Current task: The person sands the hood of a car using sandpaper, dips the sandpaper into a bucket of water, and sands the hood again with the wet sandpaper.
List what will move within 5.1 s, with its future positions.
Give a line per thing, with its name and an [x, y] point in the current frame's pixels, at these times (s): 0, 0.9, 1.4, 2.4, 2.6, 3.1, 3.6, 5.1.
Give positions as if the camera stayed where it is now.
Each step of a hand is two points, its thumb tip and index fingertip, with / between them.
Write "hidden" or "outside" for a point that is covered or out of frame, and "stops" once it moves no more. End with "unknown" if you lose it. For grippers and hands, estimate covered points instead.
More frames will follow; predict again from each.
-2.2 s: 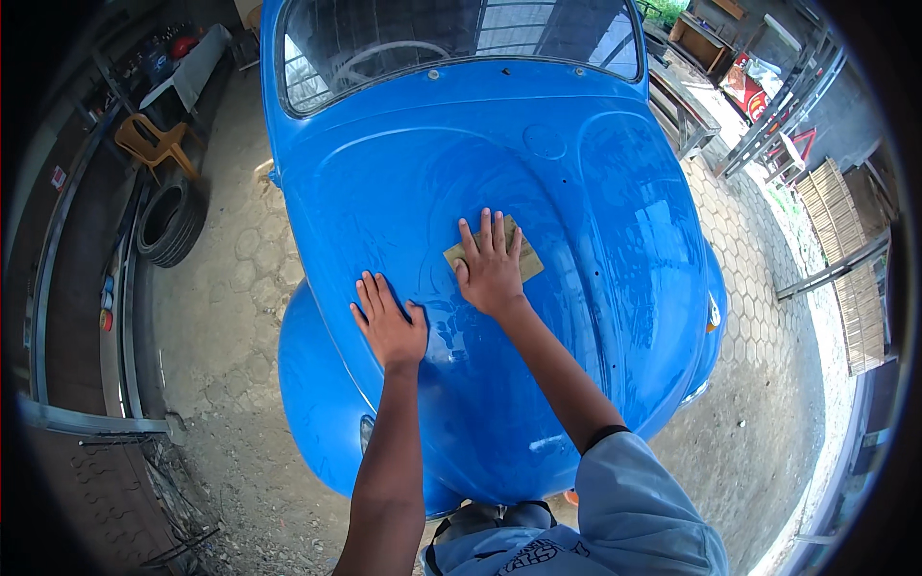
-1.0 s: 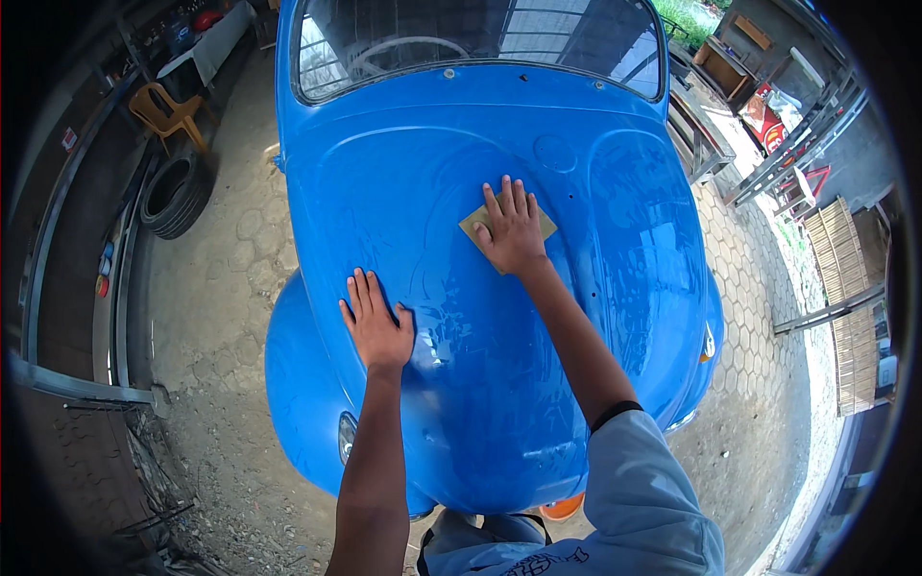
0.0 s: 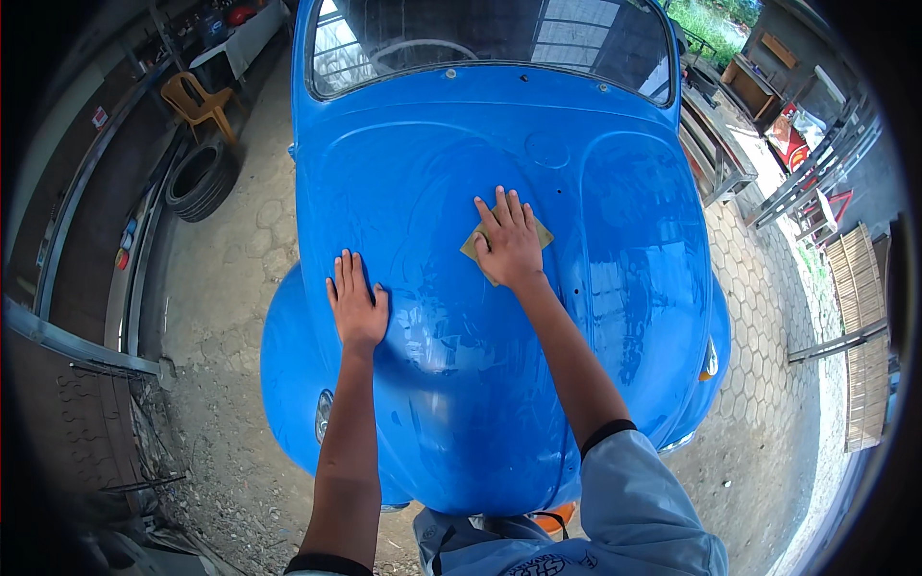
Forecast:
sheet of sandpaper: [506, 242] [508, 291] [512, 306] [492, 348] [507, 392] [499, 512] [501, 527] [519, 508]
left hand: [373, 285]/[353, 253] [377, 284]/[354, 251] [423, 344]/[397, 318] [419, 339]/[394, 314] [467, 401]/[460, 365] [499, 515]/[488, 504] [500, 525]/[499, 510] [491, 519]/[478, 502]
right hand: [478, 234]/[482, 196] [494, 305]/[491, 262] [540, 283]/[534, 253] [522, 335]/[532, 325] [522, 419]/[530, 411] [525, 520]/[529, 510] [528, 520]/[518, 489] [554, 491]/[551, 468]

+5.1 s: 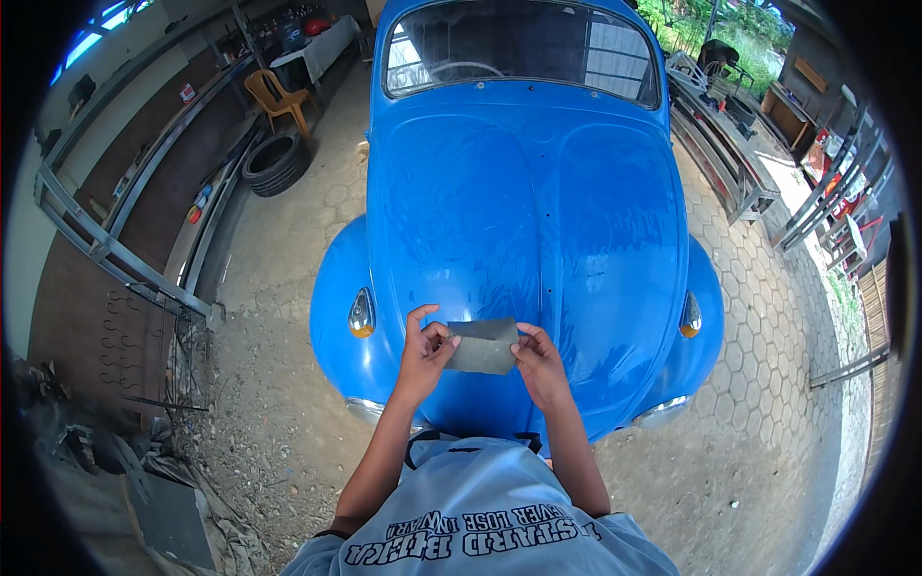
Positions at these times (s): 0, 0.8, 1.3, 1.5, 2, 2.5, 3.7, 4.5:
sheet of sandpaper: [481, 346] [477, 350] [463, 355] [453, 356] [454, 310] [467, 250] [465, 213] [461, 194]
left hand: [455, 338]/[447, 316] [448, 347]/[449, 341] [437, 346]/[437, 346] [433, 342]/[433, 342] [439, 310]/[439, 308] [454, 261]/[455, 257] [418, 230]/[409, 215] [417, 233]/[409, 220]
right hand: [513, 345]/[513, 326] [498, 357]/[504, 346] [499, 342]/[496, 324] [478, 345]/[476, 331] [469, 299]/[469, 290] [456, 270]/[468, 236] [464, 230]/[457, 214] [455, 219]/[455, 194]

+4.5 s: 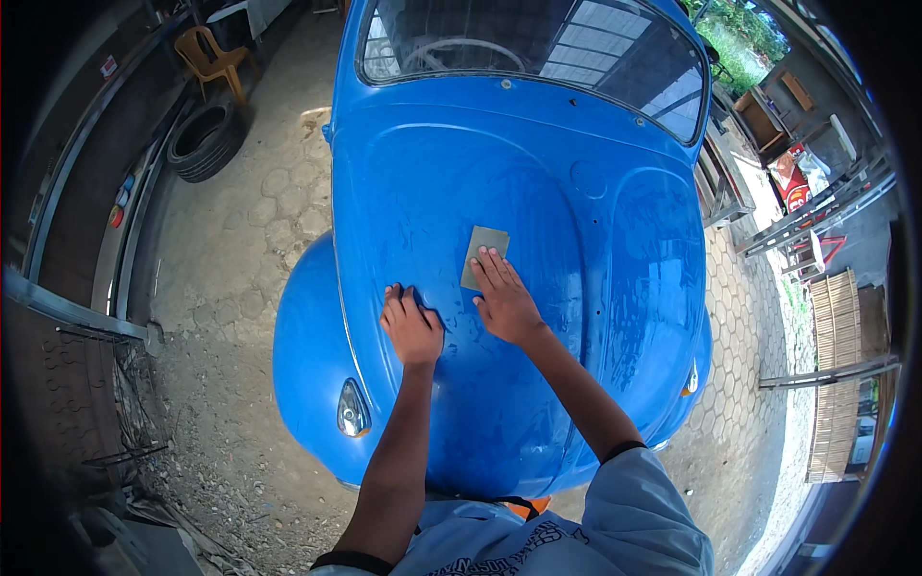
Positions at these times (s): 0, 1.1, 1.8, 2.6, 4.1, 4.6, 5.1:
sheet of sandpaper: [486, 259] [506, 254] [492, 256] [575, 196] [517, 227] [518, 202] [517, 213]
left hand: [421, 308]/[408, 287] [424, 310]/[412, 288] [419, 306]/[407, 284] [421, 304]/[411, 284] [434, 289]/[402, 262] [436, 290]/[404, 263] unknown
right hand: [476, 294]/[477, 258] [509, 249]/[512, 239] [489, 285]/[487, 275] [599, 208]/[597, 192] [518, 250]/[517, 222] [516, 224]/[517, 196] [513, 238]/[518, 208]

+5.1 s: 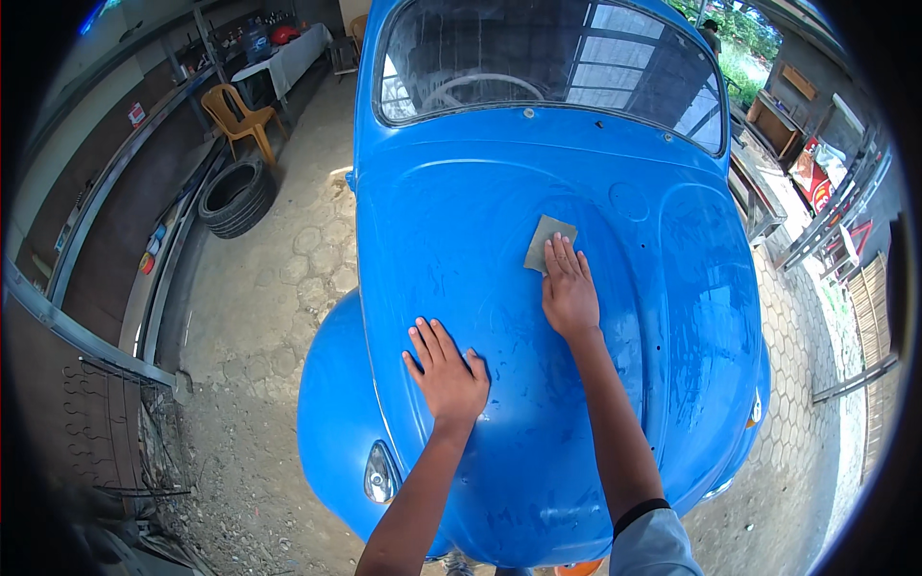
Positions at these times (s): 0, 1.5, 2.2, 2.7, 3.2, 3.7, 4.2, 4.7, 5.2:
sheet of sandpaper: [550, 246] [545, 257] [541, 254] [551, 294] [546, 300] [547, 309] [531, 238] [529, 235] [513, 283]
right hand: [548, 274]/[551, 241] [541, 287]/[547, 253] [539, 285]/[542, 251] [554, 326]/[551, 291] [546, 333]/[544, 298] [537, 344]/[548, 304] [509, 262]/[527, 225] [514, 253]/[518, 234] [513, 321]/[498, 298]

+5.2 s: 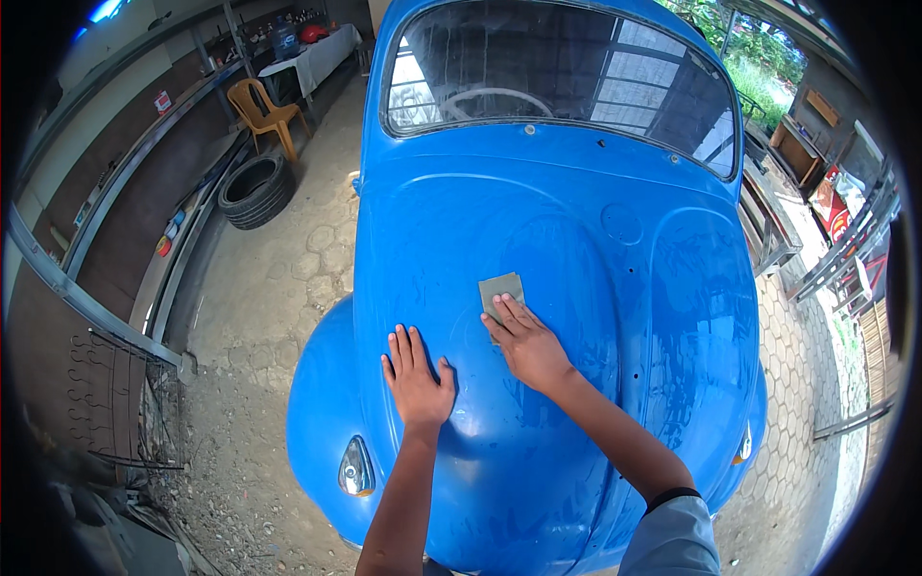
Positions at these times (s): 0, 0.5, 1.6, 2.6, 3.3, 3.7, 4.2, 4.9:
sheet of sandpaper: [503, 302] [537, 256] [589, 396] [649, 303] [584, 327] [585, 282] [474, 262] [519, 212]
right hand: [500, 340]/[487, 316] [522, 284]/[521, 256] [586, 435]/[575, 408] [629, 338]/[633, 308] [580, 366]/[571, 336] [582, 315]/[571, 287] [488, 293]/[474, 264] [531, 247]/[513, 221]

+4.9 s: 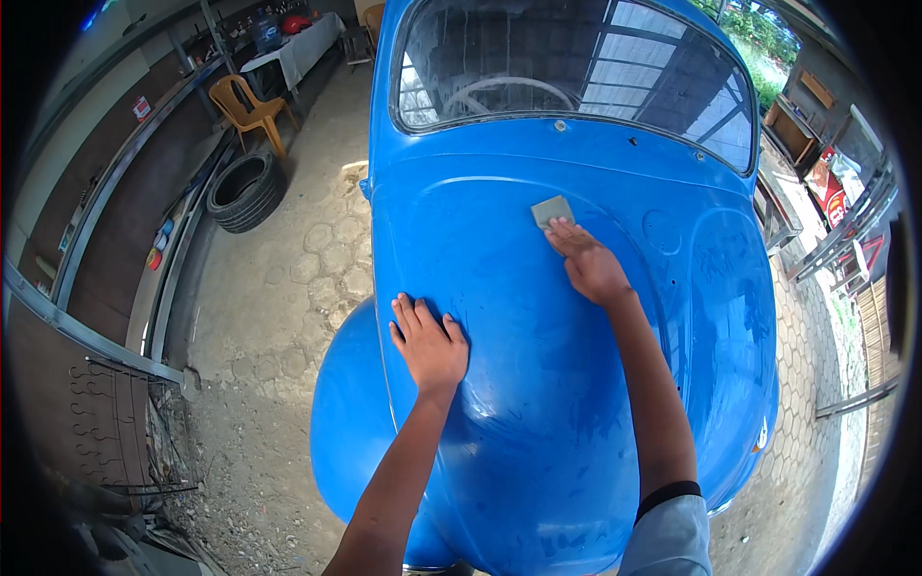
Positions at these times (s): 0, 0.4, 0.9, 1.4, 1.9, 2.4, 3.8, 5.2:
sheet of sandpaper: [555, 220] [456, 264] [472, 259] [610, 411] [578, 564] outside outside [558, 560]
right hand: [568, 258]/[548, 231] [465, 305]/[454, 280] [475, 297]/[465, 274] [628, 417]/[613, 392] [603, 564]/[594, 555] outside outside [565, 558]/[563, 555]

